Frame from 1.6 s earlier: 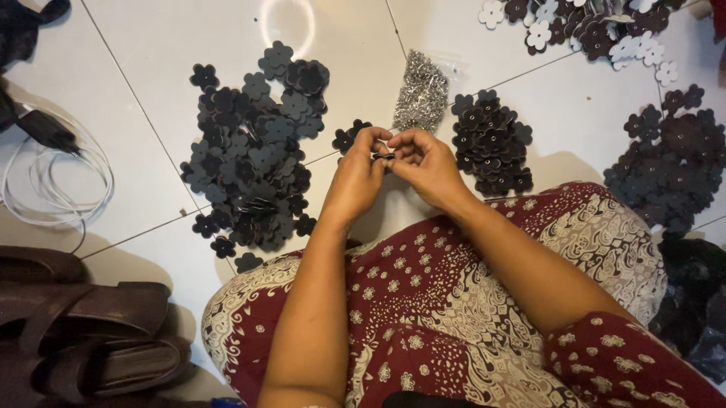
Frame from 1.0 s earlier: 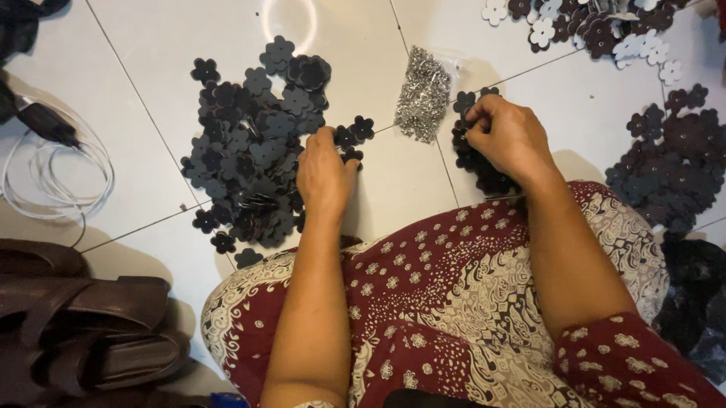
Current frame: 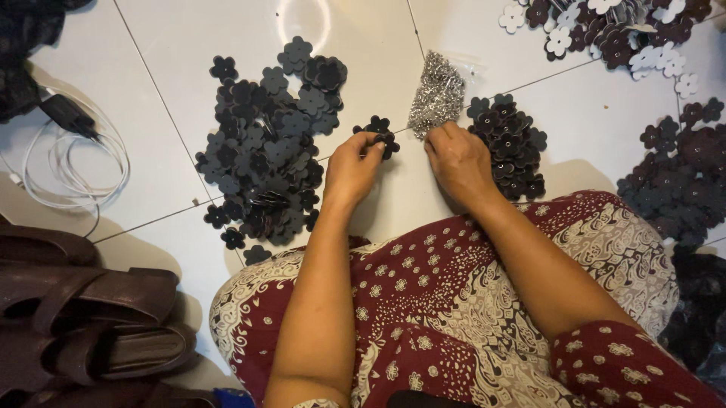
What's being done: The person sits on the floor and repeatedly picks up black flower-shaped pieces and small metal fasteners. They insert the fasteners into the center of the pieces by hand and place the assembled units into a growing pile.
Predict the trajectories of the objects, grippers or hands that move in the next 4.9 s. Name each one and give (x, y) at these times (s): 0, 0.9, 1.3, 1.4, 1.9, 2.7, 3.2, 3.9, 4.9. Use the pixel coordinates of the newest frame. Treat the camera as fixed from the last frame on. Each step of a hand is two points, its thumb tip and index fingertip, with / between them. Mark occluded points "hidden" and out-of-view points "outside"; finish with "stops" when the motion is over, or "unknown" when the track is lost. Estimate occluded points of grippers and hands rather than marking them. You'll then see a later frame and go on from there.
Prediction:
black flower piece: (387, 145) (397, 152) (399, 152) (399, 154) (400, 157) (400, 160) (432, 148) hidden hidden
black flower piece: (360, 131) (360, 131) (360, 131) (360, 131) (360, 131) (360, 131) (360, 131) (362, 143) (403, 148)
left hand: (380, 145)/(379, 141) (392, 150)/(397, 140) (394, 151)/(399, 140) (395, 151)/(401, 141) (396, 156)/(401, 146) (400, 165)/(398, 141) (392, 146)/(387, 124) (358, 145)/(351, 133) (392, 151)/(393, 133)
right hand: (427, 143)/(432, 141) (403, 155)/(406, 145) (403, 157)/(408, 150) (405, 157)/(408, 151) (406, 159)/(411, 146) (409, 164)/(409, 141) (443, 151)/(441, 130) (436, 157)/(440, 151) (409, 154)/(402, 143)

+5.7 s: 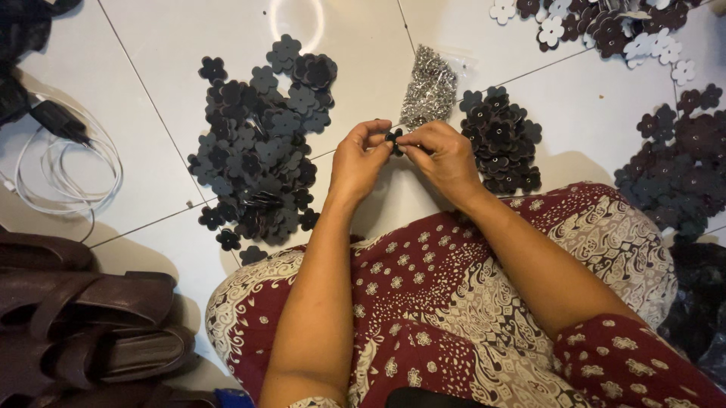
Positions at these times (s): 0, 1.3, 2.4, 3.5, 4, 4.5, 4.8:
black flower piece: (395, 139) (398, 144) (497, 112) hidden hidden hidden hidden
black flower piece: hidden hidden (383, 127) (397, 131) (405, 133) (404, 138) (405, 141)
right hand: (403, 148)/(400, 138) (410, 149)/(407, 132) (485, 126)/(489, 109) (411, 140)/(412, 132) (411, 139)/(411, 132) (412, 140)/(413, 134) (412, 144)/(416, 134)

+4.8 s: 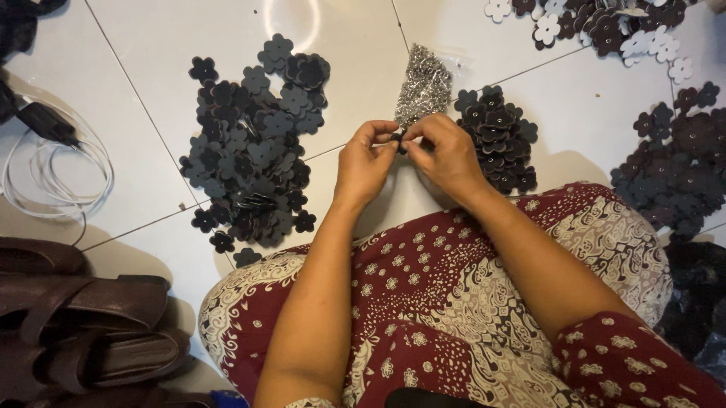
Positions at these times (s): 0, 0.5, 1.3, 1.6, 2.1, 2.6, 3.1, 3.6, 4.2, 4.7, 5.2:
black flower piece: (399, 142) (397, 140) (453, 109) hidden hidden hidden hidden hidden hidden hidden hidden
metal rod tool: hidden hidden hidden (501, 199) hidden hidden hidden hidden (486, 185) (509, 153) (558, 157)
pile of studded black flowers: (498, 138) (498, 138) (498, 138) (498, 138) (494, 133) (489, 109) (494, 99) stops
left hand: (394, 144)/(394, 126) (395, 148)/(397, 122) (387, 147)/(373, 116) (362, 142)/(350, 120) (354, 143)/(346, 121) (351, 147)/(342, 123) (350, 147)/(341, 125) (350, 146)/(341, 124) (348, 146)/(339, 126) (349, 146)/(340, 124) (354, 144)/(345, 122)
right hand: (407, 144)/(412, 133) (409, 149)/(409, 131) (459, 122)/(458, 110) (467, 117)/(466, 108) (486, 211)/(451, 193) (489, 191)/(454, 174) (509, 133)/(506, 112) (509, 159)/(514, 153) (515, 172)/(514, 176) (538, 137)/(530, 133) (574, 140)/(567, 139)

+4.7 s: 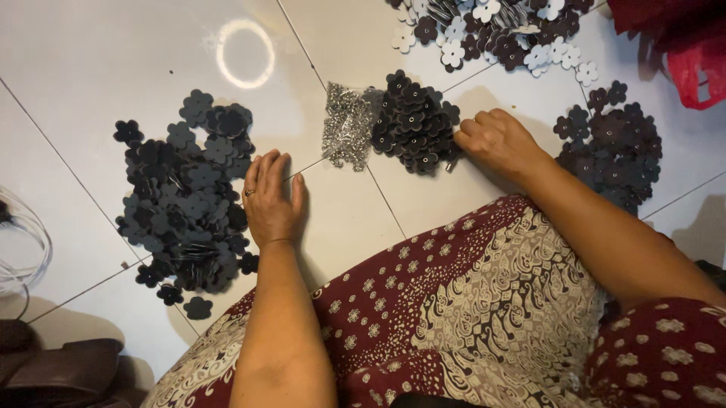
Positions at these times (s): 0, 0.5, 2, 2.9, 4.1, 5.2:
black flower piece: hidden hidden hidden (225, 141) (301, 175) (314, 179)
metal rod tool: (453, 164) (499, 163) (517, 163) stops
left hand: (298, 178)/(285, 158) (303, 175)/(290, 155) (319, 163)/(305, 143) (224, 146)/(212, 133) (296, 178)/(296, 168) (309, 181)/(311, 159)
right hand: (479, 146)/(470, 143) (512, 145)/(506, 144) (342, 177)/(341, 174) (342, 174)/(342, 171) (341, 178)/(337, 171) (327, 183)/(322, 174)

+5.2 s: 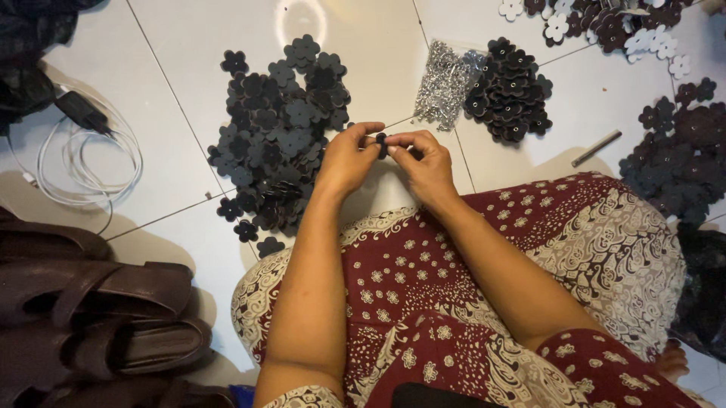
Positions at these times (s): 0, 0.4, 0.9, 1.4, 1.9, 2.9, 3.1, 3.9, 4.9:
black flower piece: (381, 145) (384, 145) (391, 143) (388, 145) (388, 161) hidden hidden hidden hidden
black flower piece: hidden hidden (348, 132) (348, 132) (348, 132) (358, 138) (359, 142) (361, 145) (380, 145)
small metal fastener: hidden hidden hidden hidden hidden hidden hidden (382, 161) (385, 145)
left hand: (376, 147)/(379, 127) (376, 147)/(381, 126) (382, 150)/(387, 125) (381, 153)/(383, 128) (382, 164)/(387, 135) (354, 153)/(361, 126) (357, 160)/(359, 132) (360, 158)/(359, 145) (371, 149)/(373, 121)
right hand: (394, 150)/(390, 141) (391, 154)/(387, 145) (392, 151)/(398, 137) (390, 154)/(392, 137) (387, 163)/(391, 142) (414, 126)/(415, 121) (413, 129)/(416, 127) (385, 164)/(383, 158) (390, 150)/(388, 144)

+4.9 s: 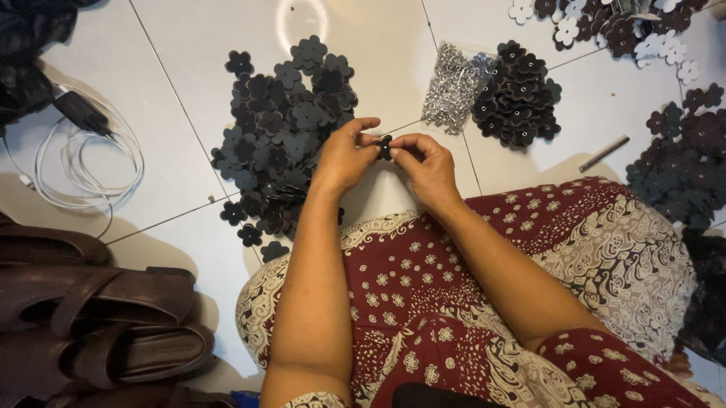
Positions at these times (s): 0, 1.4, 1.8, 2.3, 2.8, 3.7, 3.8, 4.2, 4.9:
black flower piece: (385, 147) (387, 150) (381, 162) (385, 164) (480, 106) hidden hidden hidden hidden
black flower piece: hidden hidden hidden hidden hidden (330, 108) (357, 121) (371, 134) (378, 144)
left hand: (376, 151)/(377, 123) (383, 157)/(387, 126) (373, 165)/(384, 142) (377, 168)/(390, 141) (331, 116)/(318, 85) (337, 114)/(329, 97) (355, 124)/(356, 109) (366, 140)/(365, 125) (368, 147)/(372, 128)
right hand: (394, 152)/(392, 146) (391, 156)/(396, 141) (381, 169)/(380, 151) (385, 168)/(387, 152) (479, 120)/(487, 92) (443, 133)/(447, 130) (443, 135)/(447, 131) (448, 136)/(450, 132) (405, 148)/(406, 141)

